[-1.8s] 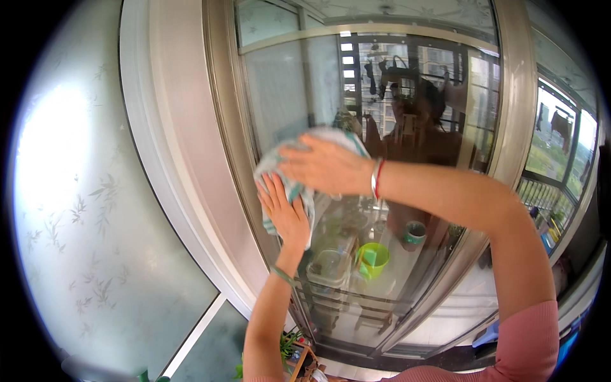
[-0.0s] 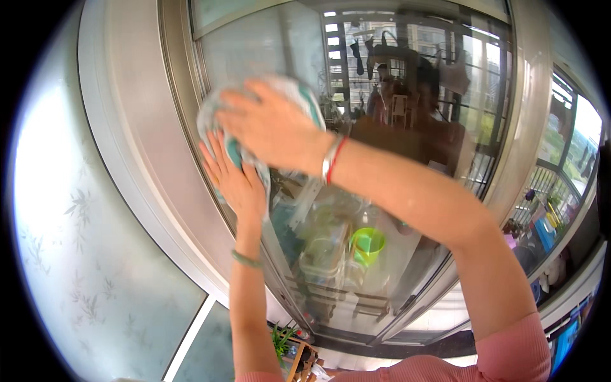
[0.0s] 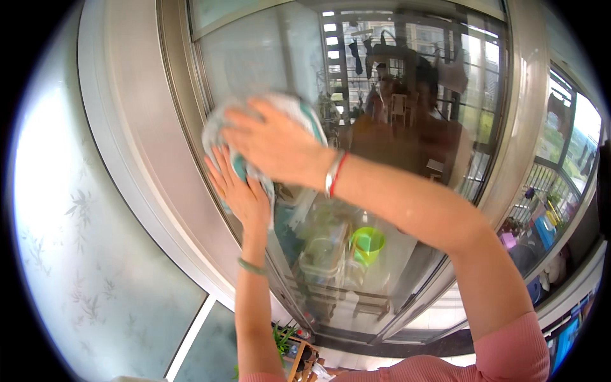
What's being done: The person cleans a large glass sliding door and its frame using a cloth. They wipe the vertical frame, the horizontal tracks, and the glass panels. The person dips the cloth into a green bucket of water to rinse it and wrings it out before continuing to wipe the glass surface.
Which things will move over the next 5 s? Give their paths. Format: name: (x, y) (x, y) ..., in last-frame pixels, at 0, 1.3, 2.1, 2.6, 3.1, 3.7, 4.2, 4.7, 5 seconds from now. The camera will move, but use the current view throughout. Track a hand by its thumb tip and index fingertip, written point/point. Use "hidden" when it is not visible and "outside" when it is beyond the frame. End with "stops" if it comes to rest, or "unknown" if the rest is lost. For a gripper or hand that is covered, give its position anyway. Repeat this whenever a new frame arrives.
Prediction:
white cloth with teal stripes: (258, 143) (343, 18) (357, 18) (394, 233) (419, 179) outside (424, 164) (492, 207) (503, 206)
left hand: (249, 165)/(224, 143) outside outside (387, 252)/(387, 227) (406, 212)/(409, 174) unknown
right hand: (254, 154)/(236, 136) outside outside (424, 251)/(416, 232) (448, 204)/(440, 180) unknown

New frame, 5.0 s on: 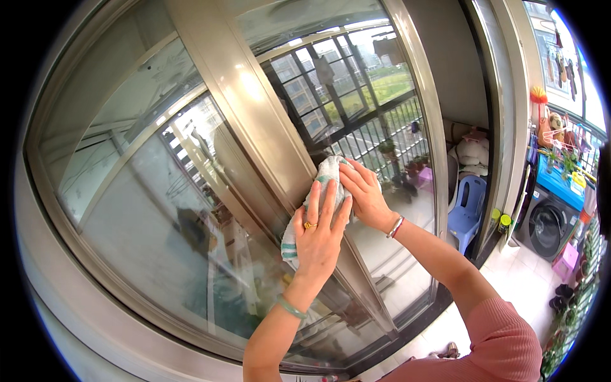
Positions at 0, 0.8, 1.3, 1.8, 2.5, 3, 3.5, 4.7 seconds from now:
white cloth with teal stripes: (329, 196) (360, 189) (356, 178) (346, 176) (355, 177) (355, 197) (317, 140) (254, 7)
left hand: (335, 220)/(349, 199) (366, 219)/(361, 177) (350, 217)/(354, 183) (331, 218)/(343, 190) (332, 223)/(317, 201) (336, 227)/(322, 192) (308, 97)/(292, 41) (249, 63)/(233, 10)
right hand: (351, 193)/(337, 172) (369, 178)/(357, 158) (359, 192)/(360, 155) (338, 185)/(346, 149) (351, 176)/(346, 161) (342, 229)/(344, 190) (289, 134)/(271, 112) outside

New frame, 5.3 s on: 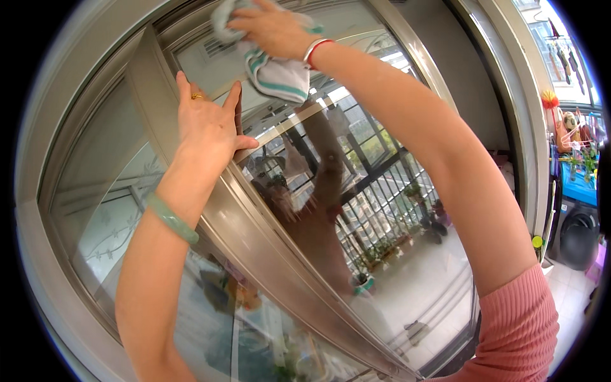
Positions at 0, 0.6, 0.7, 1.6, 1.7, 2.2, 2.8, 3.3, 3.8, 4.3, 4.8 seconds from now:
white cloth with teal stripes: (267, 53) (268, 44) (286, 37) (360, 83) (362, 95) (387, 65) (355, 167) (320, 128) (348, 218) (356, 165) (318, 135)
left hand: (255, 141)/(236, 84) (270, 137)/(257, 75) (269, 136)/(257, 75) (331, 113)/(343, 46) (335, 112)/(351, 47) (333, 121)/(349, 55) (379, 140)/(374, 97) (322, 129)/(300, 81) (309, 230)/(296, 174) (315, 192)/(307, 143) (341, 197)/(330, 140)
right hand: (244, 36)/(224, 25) (256, 24)/(229, 17) (280, 16)/(255, 4) (345, 75)/(329, 57) (338, 97)/(322, 82) (371, 53)/(369, 35) (331, 164)/(310, 150) (294, 137)/(277, 113) (352, 227)/(334, 225) (354, 174)/(336, 155) (293, 145)/(280, 119)

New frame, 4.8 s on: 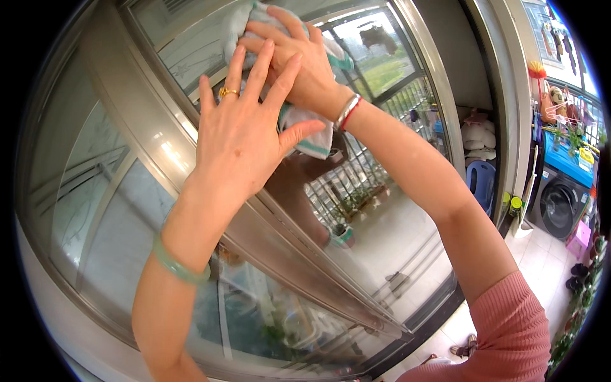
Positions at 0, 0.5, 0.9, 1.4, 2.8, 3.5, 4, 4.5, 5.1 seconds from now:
white cloth with teal stripes: (284, 67) (325, 183) (297, 71) (308, 165) (383, 126) (434, 169) (385, 51) (438, 188) (349, 97)
left hand: (311, 127)/(297, 65) (309, 178)/(285, 115) (274, 114)/(257, 68) (233, 69)/(229, 46) (387, 130)/(386, 82) (394, 147)/(396, 109) (400, 107)/(399, 68) (403, 165)/(412, 133) (367, 133)/(387, 102)
right hand: (257, 79)/(242, 52) (307, 185)/(289, 175) (280, 56)/(265, 32) (302, 172)/(283, 171) (362, 115)/(360, 88) (423, 164)/(434, 153) (361, 44)/(365, 24) (426, 179)/(437, 172) (326, 108)/(335, 81)

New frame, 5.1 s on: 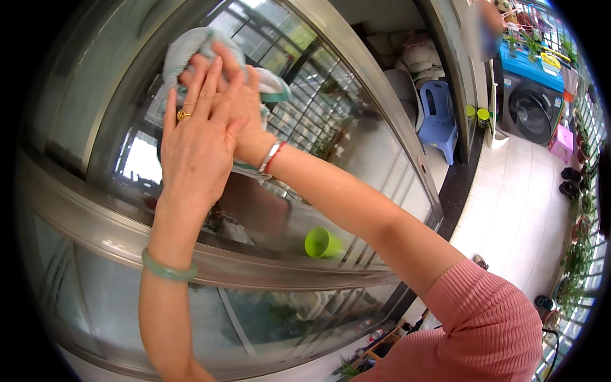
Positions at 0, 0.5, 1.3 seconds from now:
white cloth with teal stripes: (218, 81) (358, 165) (268, 129)
left hand: (236, 117)/(245, 71) (240, 158)/(248, 116) (209, 176)/(225, 133)
right hand: (199, 105)/(195, 73) (348, 170)/(354, 157) (260, 142)/(243, 136)

